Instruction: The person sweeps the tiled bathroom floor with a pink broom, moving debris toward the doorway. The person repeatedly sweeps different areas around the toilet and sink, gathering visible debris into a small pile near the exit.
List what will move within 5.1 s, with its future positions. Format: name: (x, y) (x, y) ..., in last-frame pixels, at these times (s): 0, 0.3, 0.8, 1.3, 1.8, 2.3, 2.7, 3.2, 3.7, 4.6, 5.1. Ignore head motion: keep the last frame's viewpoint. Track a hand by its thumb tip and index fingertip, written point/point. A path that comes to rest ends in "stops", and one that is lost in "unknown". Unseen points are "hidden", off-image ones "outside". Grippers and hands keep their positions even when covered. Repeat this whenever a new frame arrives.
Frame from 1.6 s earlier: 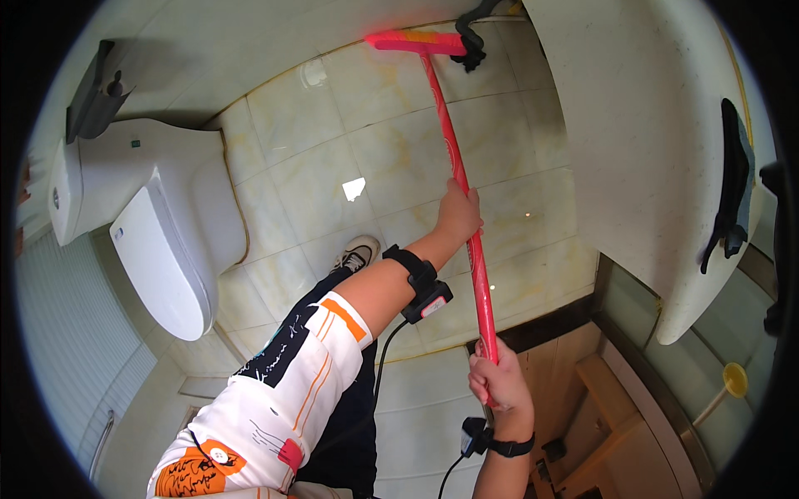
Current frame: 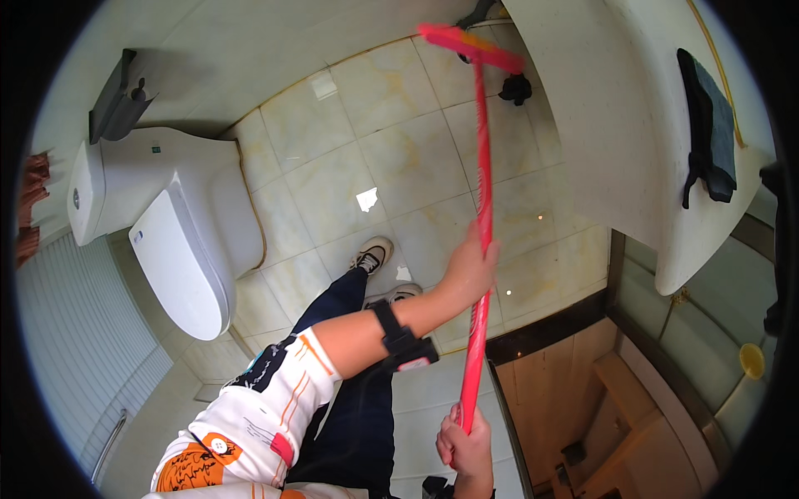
pink broom: (486, 193) (518, 194) (411, 232) (502, 309) (571, 461) (559, 417) (609, 413) (635, 357) (644, 374) (646, 384) (655, 399)
crumpled black scrap: (514, 89) (507, 98) (410, 123) (377, 122) stops
left hand: (497, 244)/(485, 223) (525, 220)/(514, 207) (431, 287)/(415, 263) (491, 322)/(488, 322) (549, 432)/(544, 434) (540, 374)/(533, 376) (592, 386)/(587, 386) (595, 346)/(592, 349) (624, 351)/(619, 349) (625, 356)/(621, 359) (612, 399)/(621, 396)
right hand: (444, 422)/(454, 416) (471, 366)/(481, 364) (418, 464)/(426, 459) outside/(496, 476) outside (564, 495)/outside (613, 470)/(614, 484) (635, 481)/(626, 489) (657, 420)/(659, 432) (638, 453)/(642, 458) (628, 496)/outside

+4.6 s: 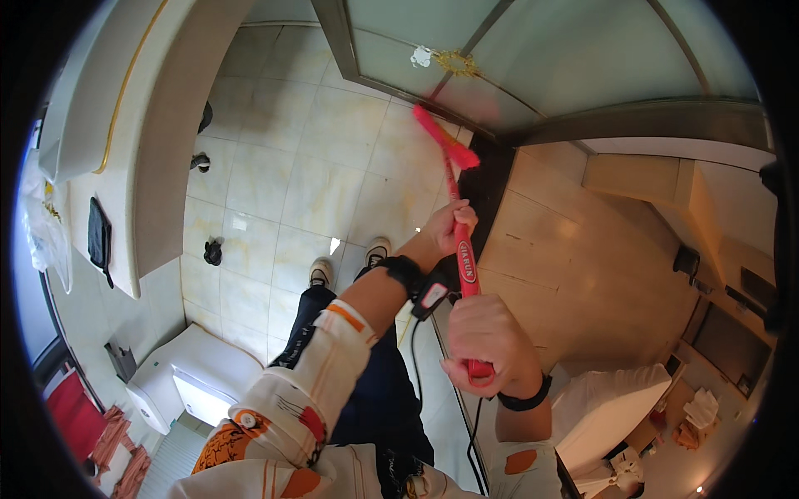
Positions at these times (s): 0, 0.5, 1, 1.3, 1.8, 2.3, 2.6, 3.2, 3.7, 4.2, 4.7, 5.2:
pink broom: (458, 218) (369, 266) (390, 301) (348, 323) (342, 345) (352, 366) (312, 342) (353, 342) (244, 253) (432, 240) (457, 203) (509, 167)
left hand: (463, 198)/(452, 210) (401, 288)/(400, 277) (423, 316)/(410, 316) (392, 354)/(383, 356) (374, 362)/(365, 358) (392, 379)/(380, 375) (354, 353)/(346, 346) (407, 355)/(400, 348) (295, 268)/(287, 264) (486, 280)/(474, 276) (472, 241)/(461, 241) (520, 196)/(506, 199)
right hand: (449, 356)/(475, 359) (410, 458)/(439, 466) (372, 432)/(386, 441) (349, 487)/(367, 495) (315, 453)/(327, 465) (341, 468)/(342, 485) (315, 449)/(325, 458) (340, 445)/(345, 459) (259, 345)/(268, 360) (418, 419)/(449, 434) (505, 344)/(532, 353) (530, 291)/(562, 290)

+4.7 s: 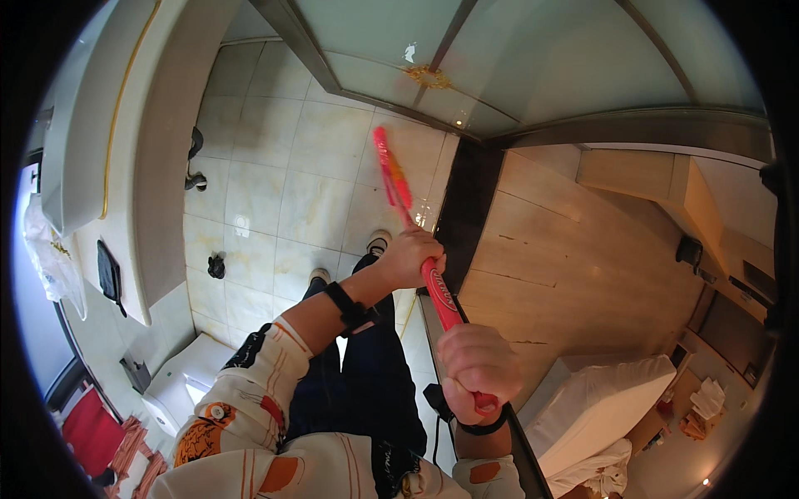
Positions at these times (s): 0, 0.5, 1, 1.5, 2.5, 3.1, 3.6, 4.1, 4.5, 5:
pink broom: (416, 237) (464, 200) (337, 202) (279, 214) (225, 262) (236, 268) (224, 266) (207, 211) (217, 128) (230, 53)
frosted glass door with metal frame: (556, 31) (556, 31) (556, 31) (556, 31) (556, 31) (556, 31) (556, 31) (556, 31) (556, 31) outside
left hand: (442, 263)/(430, 264) (488, 217)/(473, 222) (402, 230)/(389, 231) (342, 234)/(331, 237) (284, 267)/(275, 269) (305, 279)/(296, 277) (304, 277)/(295, 277) (274, 195)/(269, 194) (241, 102)/(236, 93) (245, 37)/(229, 5)
right hand: (441, 378)/(466, 387) (460, 336)/(488, 339) (432, 388)/(451, 386) (256, 348)/(269, 348) (231, 374)/(237, 379) (227, 375)/(243, 384) (201, 395)/(201, 403) (152, 226)/(159, 221) outside outside

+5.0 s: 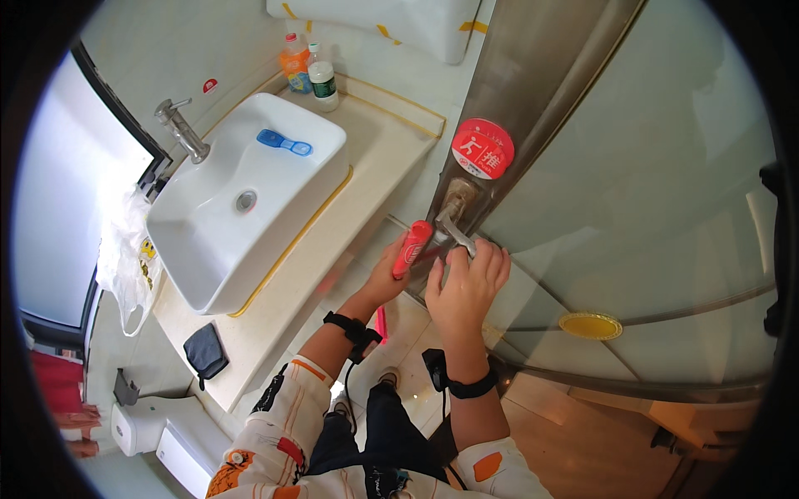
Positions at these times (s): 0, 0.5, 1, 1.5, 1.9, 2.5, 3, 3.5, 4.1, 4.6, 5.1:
pink broom: (393, 277) (356, 326) (328, 402) (316, 447) (349, 453) (456, 411) (444, 387) (461, 376) (450, 373) (398, 352) (462, 324)
frosted glass door with metal frame: (589, 326) (567, 380) (472, 452) (532, 473) (534, 493) (551, 496) stops
left hand: (407, 271)/(405, 234) (381, 327)/(390, 292) (355, 416)/(373, 401) (349, 456)/(366, 456) (381, 465)/(391, 457) (464, 422)/(464, 418) (464, 417)/(455, 413) (478, 397)/(469, 396) (468, 394)/(464, 393) (425, 379)/(414, 380) (482, 356)/(474, 350)
right hand: (442, 263)/(454, 258) (404, 351)/(414, 359) (322, 492)/outside (314, 485)/(316, 489) outside (470, 421)/(455, 431) (454, 432)/(448, 444) (468, 393)/(463, 400) (439, 398)/(439, 406) (436, 437)/(433, 441) (452, 372)/(458, 377)

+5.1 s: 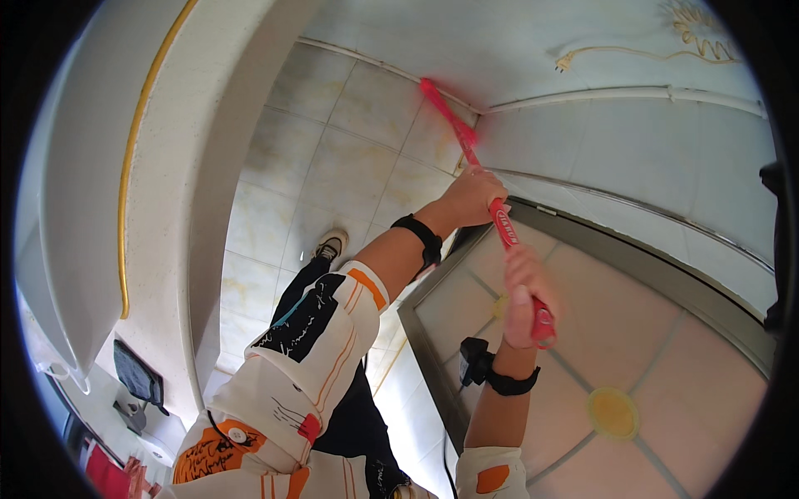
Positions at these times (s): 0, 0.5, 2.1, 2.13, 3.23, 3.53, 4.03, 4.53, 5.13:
pink broom: (481, 175) (488, 179) (404, 155) (404, 142) (391, 207) (365, 263) (503, 293) (466, 339) (361, 371)
left hand: (505, 215)/(492, 207) (519, 219)/(505, 220) (435, 196)/(420, 198) (433, 183)/(418, 183) (414, 223)/(403, 224) (385, 271)/(377, 276) (489, 306)/(484, 302) (461, 343)/(455, 336) (393, 368)/(386, 361)
right hand: (507, 288)/(516, 293) (558, 345)/(554, 349) (449, 412)/(483, 423) (425, 369)/(463, 384) (459, 338)/(465, 363) (512, 397)/(507, 414) (550, 403)/(533, 415) (533, 493)/(530, 492) outside/(396, 491)

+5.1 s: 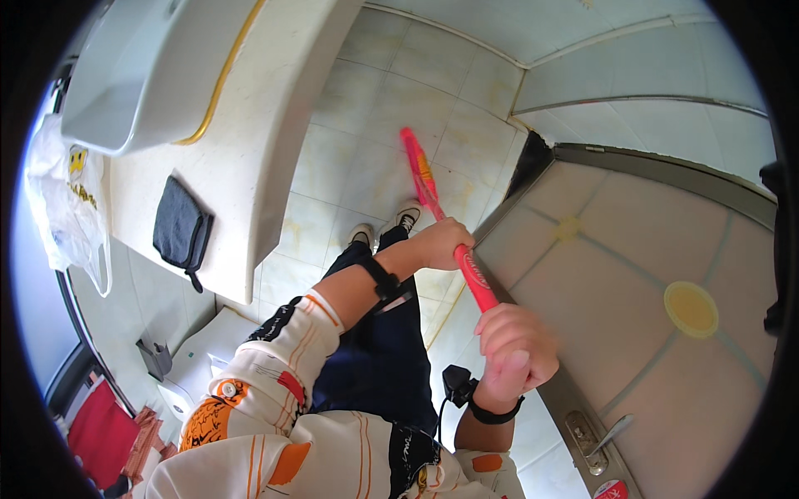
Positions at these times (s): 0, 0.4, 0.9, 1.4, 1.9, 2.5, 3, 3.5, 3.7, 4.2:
pink broom: (447, 228) (445, 266) (373, 270) (458, 314) (409, 281) (407, 239) (493, 174) (480, 133) (513, 95) (521, 75)
left hand: (468, 262)/(461, 255) (485, 297)/(473, 292) (406, 287)/(398, 282) (475, 319)/(466, 315) (430, 283)/(421, 283) (428, 253)/(417, 255) (509, 205)/(496, 205) (476, 167)/(469, 169) (503, 135)/(498, 137) (524, 116)/(512, 115)
right hand: (510, 347)/(498, 359) (511, 443)/(497, 445) (417, 396)/(426, 399) (446, 402)/(450, 416) (448, 420)/(463, 431) (401, 374)/(421, 381) (506, 335)/(529, 345) (574, 236)/(590, 240) (642, 223)/(658, 224) (565, 158)/(593, 159)

